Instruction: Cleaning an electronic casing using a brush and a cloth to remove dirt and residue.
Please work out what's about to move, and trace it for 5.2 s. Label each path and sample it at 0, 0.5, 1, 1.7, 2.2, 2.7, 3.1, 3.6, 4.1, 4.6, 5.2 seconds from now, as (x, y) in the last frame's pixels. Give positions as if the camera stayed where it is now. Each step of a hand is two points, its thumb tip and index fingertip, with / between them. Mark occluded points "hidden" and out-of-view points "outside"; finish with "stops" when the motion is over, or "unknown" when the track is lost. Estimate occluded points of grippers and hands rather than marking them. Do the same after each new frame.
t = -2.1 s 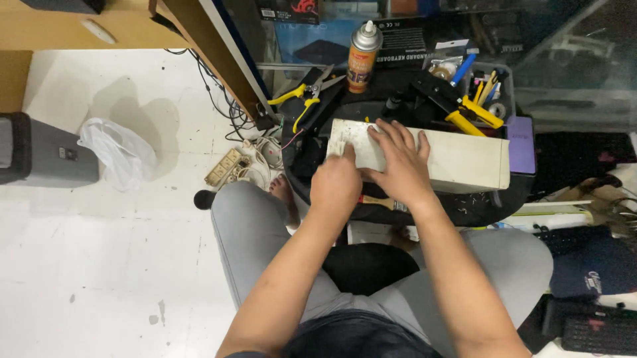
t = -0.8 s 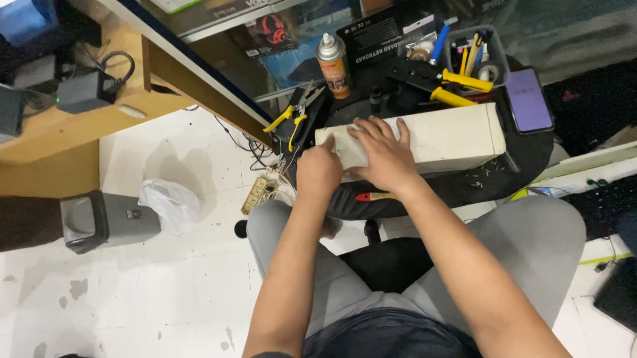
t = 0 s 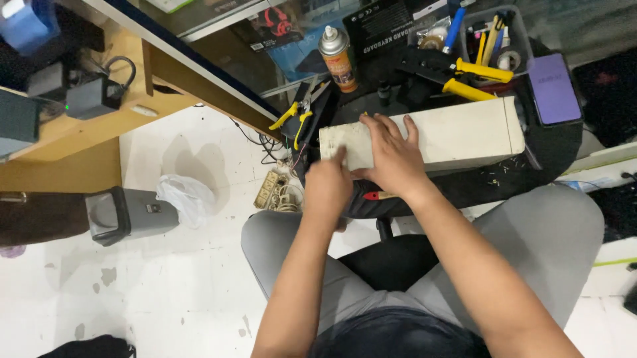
small metal scraper blade: hidden hidden hidden hidden hidden hidden hidden hidden hidden (392, 137) (260, 185)
left hand: (342, 168)/(344, 149) (350, 187)/(355, 166) (349, 162)/(350, 142) (334, 158)/(333, 140) (332, 186)/(336, 165) (325, 163)/(329, 147) (325, 163)/(330, 145) (324, 192)/(328, 174) (318, 149)/(322, 133) (389, 147)/(402, 164) (262, 186)/(273, 196)
right hand: (354, 178)/(364, 119) (357, 178)/(363, 119) (359, 177)/(362, 118) (355, 181)/(358, 119) (357, 174)/(351, 123) (356, 176)/(352, 125) (355, 178)/(353, 125) (355, 178)/(353, 125) (354, 177)/(355, 122) (447, 112)/(446, 84) (319, 160)/(348, 126)

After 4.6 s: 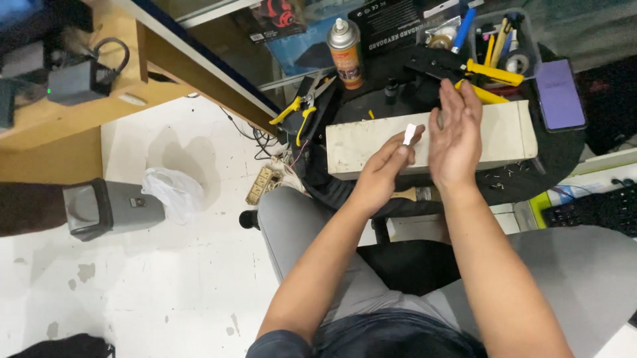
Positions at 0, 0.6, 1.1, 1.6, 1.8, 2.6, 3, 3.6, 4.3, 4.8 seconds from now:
black cloth: (316, 166) (316, 166) (316, 166) (316, 166) (316, 166) (316, 166) (313, 164) (311, 162) (405, 203) (342, 242)
small metal scraper blade: (409, 134) (263, 178) (252, 189) (247, 202) (254, 199) (303, 177) hidden hidden hidden hidden
left hand: (405, 145)/(418, 163) (265, 180)/(277, 191) (255, 194)/(267, 203) (251, 206)/(262, 214) (256, 202)/(269, 209) (301, 189)/(305, 181) (320, 163)/(316, 146) (312, 170)/(301, 166) (342, 250)/(347, 236) (338, 249)/(328, 207)
right hand: (466, 111)/(466, 82) (327, 155)/(358, 121) (348, 145)/(383, 108) (349, 198)/(374, 152) (314, 178)/(347, 132) (422, 204)/(445, 164) (528, 229)/(456, 189) (422, 206)/(393, 212) (391, 199)/(384, 219) (359, 285)/(359, 233)

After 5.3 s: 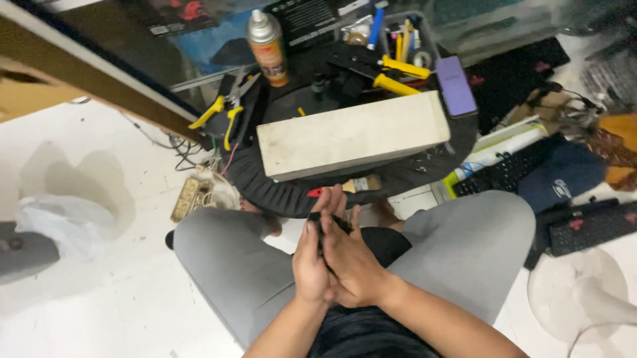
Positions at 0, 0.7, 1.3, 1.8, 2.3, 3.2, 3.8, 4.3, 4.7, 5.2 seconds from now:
black cloth: (326, 225) (246, 166) (246, 166) (246, 166) (246, 166) (246, 166) (246, 166) (250, 157) (254, 217) (353, 229)
small dark green flip-cap bottle: (318, 87) (318, 87) (278, 108) (339, 199) (357, 210) (257, 159) (233, 218) (205, 230) (194, 206) (231, 90)
left hand: (310, 223)/(328, 196) (218, 184)/(208, 176) (268, 189)/(246, 162) (360, 209)/(339, 187) (366, 211)/(346, 199) (265, 170)/(249, 148) (240, 214)/(212, 193) (214, 225)/(197, 211) (206, 200)/(187, 190) (247, 92)/(236, 90)
right hand: (321, 285)/(324, 220) (333, 104)/(334, 88) (296, 111)/(285, 89) (335, 199)/(323, 171) (369, 177)/(348, 194) (323, 238)/(317, 221) (314, 233)/(305, 224) (254, 186)/(235, 166) (280, 217)/(260, 207) (353, 225)/(353, 210)

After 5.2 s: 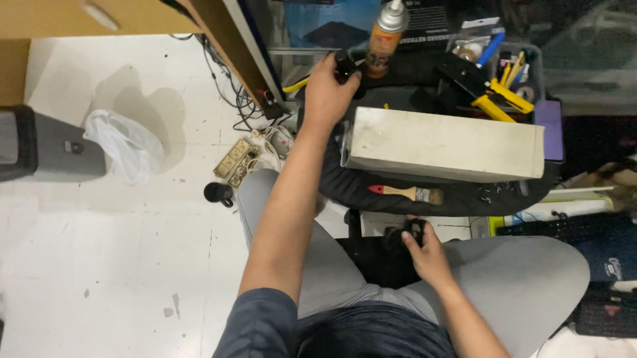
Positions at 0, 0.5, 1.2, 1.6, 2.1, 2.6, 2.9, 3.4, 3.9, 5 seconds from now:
black cloth: (406, 237) (412, 249) (410, 231) (401, 227) (411, 236) (425, 234) (410, 227) (386, 231) (391, 243) (380, 138)
small dark green flip-cap bottle: (345, 69) (375, 82) (375, 90) stops
left hand: (358, 75)/(347, 71) (373, 95)/(384, 73) (397, 218)/(402, 198) (349, 210)/(357, 205) (383, 220)/(386, 200) (392, 219)/(397, 203) (389, 222)/(392, 215) (358, 215)/(367, 202) (409, 260)/(393, 195) (384, 151)/(382, 142)
right hand: (406, 233)/(408, 219) (421, 232)/(417, 233) (427, 222)/(423, 194) (456, 203)/(448, 225) (419, 279)/(398, 263) (452, 218)/(449, 205) (428, 210)/(430, 194) (420, 233)/(433, 202) (404, 238)/(397, 234) (401, 166)/(419, 113)

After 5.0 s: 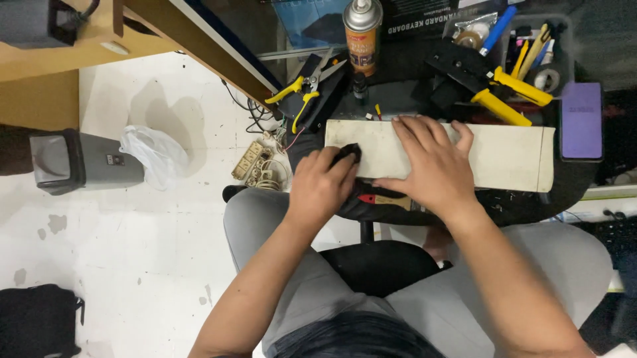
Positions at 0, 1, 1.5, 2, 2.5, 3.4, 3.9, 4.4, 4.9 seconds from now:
black cloth: (347, 154) (339, 160) (340, 123) (337, 168) (347, 139) (379, 160) (342, 146) (351, 128) (305, 189)
left hand: (356, 166)/(354, 157) (335, 166)/(342, 162) (343, 126)/(344, 123) (336, 181)/(344, 175) (346, 141)/(350, 140) (378, 168)/(386, 167) (339, 151)/(344, 148) (352, 132)/(355, 130) (295, 173)/(298, 166)
right hand: (376, 181)/(394, 122) (378, 181)/(393, 124) (376, 181)/(393, 123) (377, 181)/(392, 123) (375, 182)/(391, 126) (379, 181)/(395, 124) (380, 182)/(394, 125) (379, 178)/(395, 122) (382, 168)/(399, 117)

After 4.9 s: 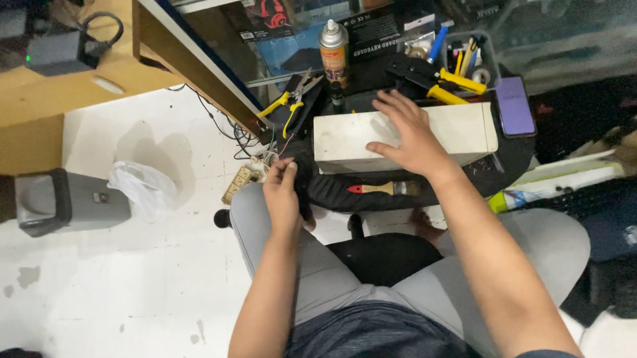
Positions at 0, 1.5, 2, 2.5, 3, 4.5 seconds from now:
black cloth: (301, 179) (405, 123) (412, 127) (390, 133) (394, 127) (480, 117)
left hand: (291, 165)/(293, 160) (350, 168)/(315, 115) (351, 170)/(316, 117) (350, 170)/(315, 116) (349, 168)/(316, 117) (385, 164)/(390, 104)
right hand: (366, 145)/(373, 103) (411, 137)/(399, 115) (408, 146)/(404, 120) (388, 153)/(380, 126) (387, 149)/(383, 119) (470, 138)/(479, 109)

